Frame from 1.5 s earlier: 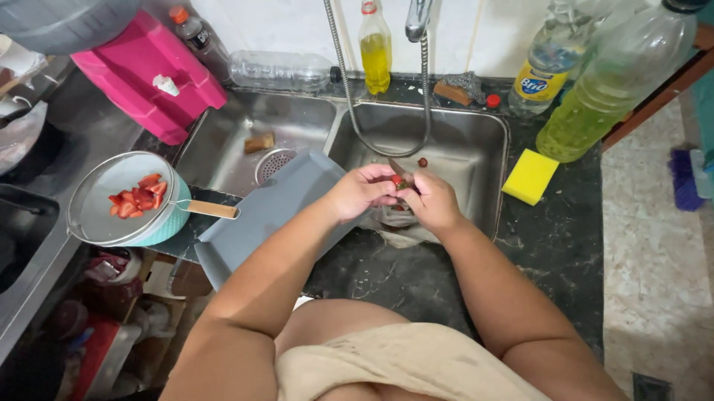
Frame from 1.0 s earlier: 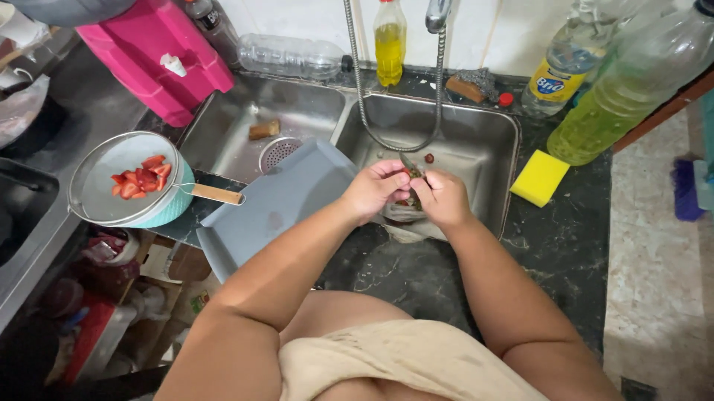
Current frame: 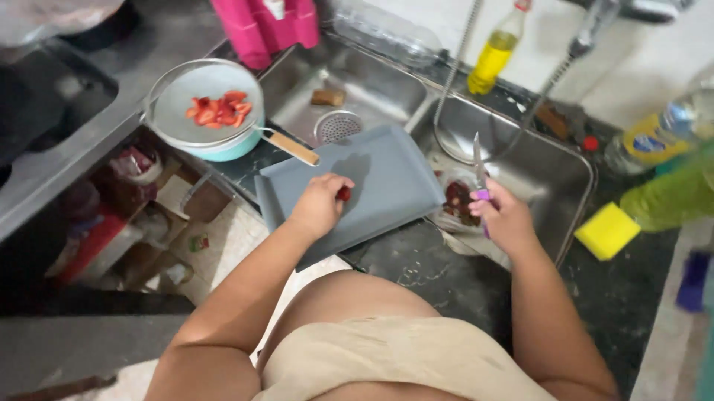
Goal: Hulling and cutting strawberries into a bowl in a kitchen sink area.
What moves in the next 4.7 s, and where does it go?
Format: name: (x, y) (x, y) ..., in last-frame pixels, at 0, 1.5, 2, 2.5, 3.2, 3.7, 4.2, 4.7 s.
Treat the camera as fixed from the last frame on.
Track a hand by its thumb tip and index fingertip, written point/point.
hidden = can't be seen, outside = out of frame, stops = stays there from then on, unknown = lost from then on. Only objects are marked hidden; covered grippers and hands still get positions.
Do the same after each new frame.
purple-handled paring knife: (481, 184) (337, 199) (345, 203) (339, 204) (334, 205) (376, 209) (491, 181) (494, 183)
red strawberry: (344, 193) (331, 193) (333, 193) (331, 192) (333, 191) (329, 191) (350, 167) (198, 85)
left hand: (340, 202)/(352, 188) (335, 198)/(329, 192) (334, 198)/(327, 194) (333, 197)/(326, 193) (334, 198)/(328, 195) (336, 201)/(327, 177) (345, 176)/(349, 167) (201, 93)/(205, 86)
right hand: (483, 205)/(485, 184) (357, 218)/(339, 201) (366, 224)/(345, 204) (357, 220)/(337, 200) (350, 218)/(330, 201) (395, 227)/(373, 205) (490, 195)/(493, 164) (490, 193)/(498, 167)

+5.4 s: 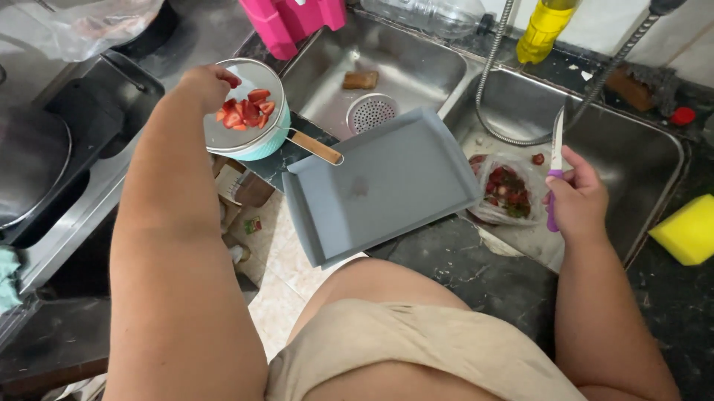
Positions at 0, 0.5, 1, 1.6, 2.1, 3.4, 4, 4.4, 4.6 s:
purple-handled paring knife: (556, 169) (557, 168) (569, 169) (581, 159) (584, 162) (540, 149) (553, 145) (543, 150) (537, 151)
left hand: (219, 82)/(238, 86) (241, 92)/(227, 84) (431, 95)/(425, 87) (483, 183)/(489, 185) (502, 174)/(519, 166) (530, 163)/(530, 149) (535, 168)/(538, 147) (545, 165)/(541, 147) (543, 166)/(543, 147)
right hand: (551, 178)/(563, 148) (553, 178)/(565, 150) (564, 180)/(570, 163) (574, 173)/(575, 159) (573, 178)/(569, 164) (536, 159)/(547, 181) (536, 164)/(548, 174) (539, 159)/(544, 181) (537, 162)/(541, 188)

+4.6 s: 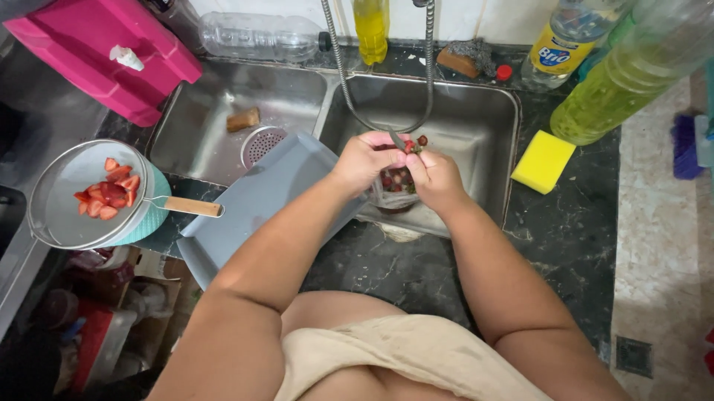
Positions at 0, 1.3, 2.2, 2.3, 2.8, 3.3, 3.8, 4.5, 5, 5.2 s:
purple-handled paring knife: (402, 145) (297, 224) (277, 231) (277, 228) (282, 234) (287, 235) (281, 236) (281, 237) (281, 240) (277, 241)
red strawberry: (404, 148) (266, 223) (270, 220) (269, 218) (276, 214) (273, 213) stops
left hand: (411, 156)/(405, 139) (273, 229)/(263, 223) (275, 224)/(267, 220) (276, 222)/(268, 219) stops
right hand: (404, 155)/(419, 175) (322, 236)/(296, 222) (302, 244)/(279, 232) (302, 244)/(279, 231) (304, 244)/(285, 230) (307, 246)/(287, 231) (294, 245)/(274, 232) (295, 246)/(274, 233) (301, 253)/(278, 236) (296, 253)/(273, 236)

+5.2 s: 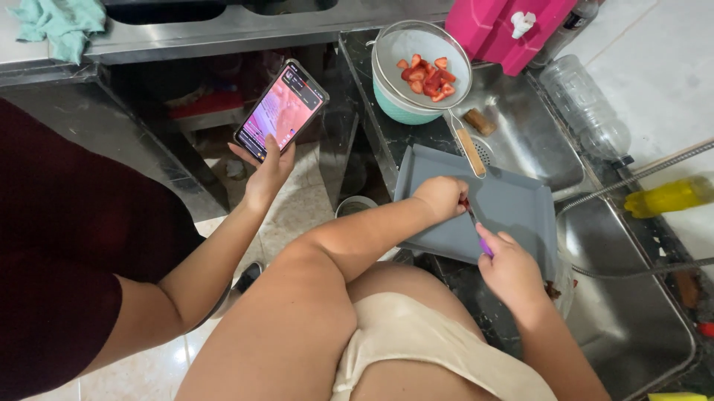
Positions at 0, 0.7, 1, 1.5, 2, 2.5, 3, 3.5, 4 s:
purple-handled paring knife: (480, 233) (474, 227) (488, 244) (548, 259) (570, 269) (565, 269) (584, 276) (616, 285) (615, 290)
left hand: (464, 210)/(461, 201) (463, 208)/(461, 201) (464, 206)/(467, 192) (462, 203)/(468, 208) (483, 209)/(492, 209) (424, 51)/(431, 35) (446, 57)/(420, 30) (424, 57)/(404, 39) (483, 50)/(456, 26)
right hand: (485, 256)/(477, 226) (478, 248)/(469, 219) (500, 269)/(487, 240) (547, 287)/(553, 253) (562, 288)/(580, 258) (558, 289)/(575, 261) (575, 293)/(595, 265) (601, 301)/(626, 279) (603, 300)/(626, 282)

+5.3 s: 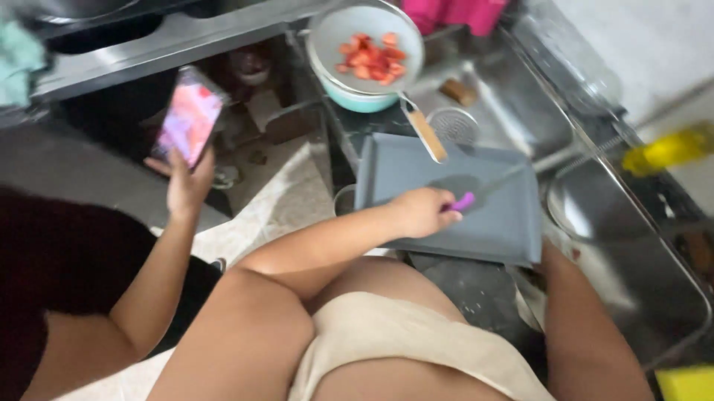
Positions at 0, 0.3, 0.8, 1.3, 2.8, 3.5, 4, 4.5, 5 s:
purple-handled paring knife: (473, 197) (483, 202) (553, 178) (597, 215) (555, 222) (557, 221) (575, 247) (532, 232) (458, 210)
red strawberry: hidden hidden (557, 226) (562, 238) (539, 221) (538, 218) (529, 215) (429, 187) (426, 183)
left hand: (458, 216)/(452, 212) (462, 210)/(466, 207) (537, 235)/(545, 212) (564, 247)/(566, 240) (536, 230)/(542, 222) (543, 228)/(537, 216) (532, 228)/(535, 210) (430, 198)/(435, 180) (433, 191)/(428, 179)
right hand: (525, 263)/(540, 241) (576, 248)/(583, 247) (561, 230)/(569, 223) (610, 227)/(589, 213) (545, 232)/(553, 243) (551, 230)/(548, 243) (593, 234)/(563, 269) (537, 250)/(540, 221) (468, 239)/(460, 212)

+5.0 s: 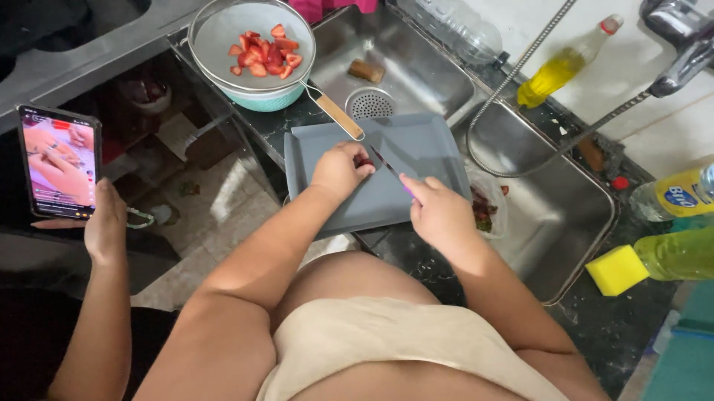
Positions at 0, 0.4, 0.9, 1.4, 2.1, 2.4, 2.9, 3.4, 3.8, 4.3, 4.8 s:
purple-handled paring knife: (399, 179) (392, 186) (379, 178) (390, 185) (395, 191) (386, 182) (395, 185) (380, 182) (396, 183) (386, 177) (392, 188)
right hand: (416, 203)/(402, 181) (410, 211)/(395, 191) (398, 202)/(382, 180) (407, 206)/(390, 183) (412, 209)/(394, 187) (403, 204)/(384, 181) (410, 206)/(394, 185) (395, 201)/(378, 177) (409, 203)/(394, 181) (397, 193)/(382, 171) (409, 205)/(388, 180)

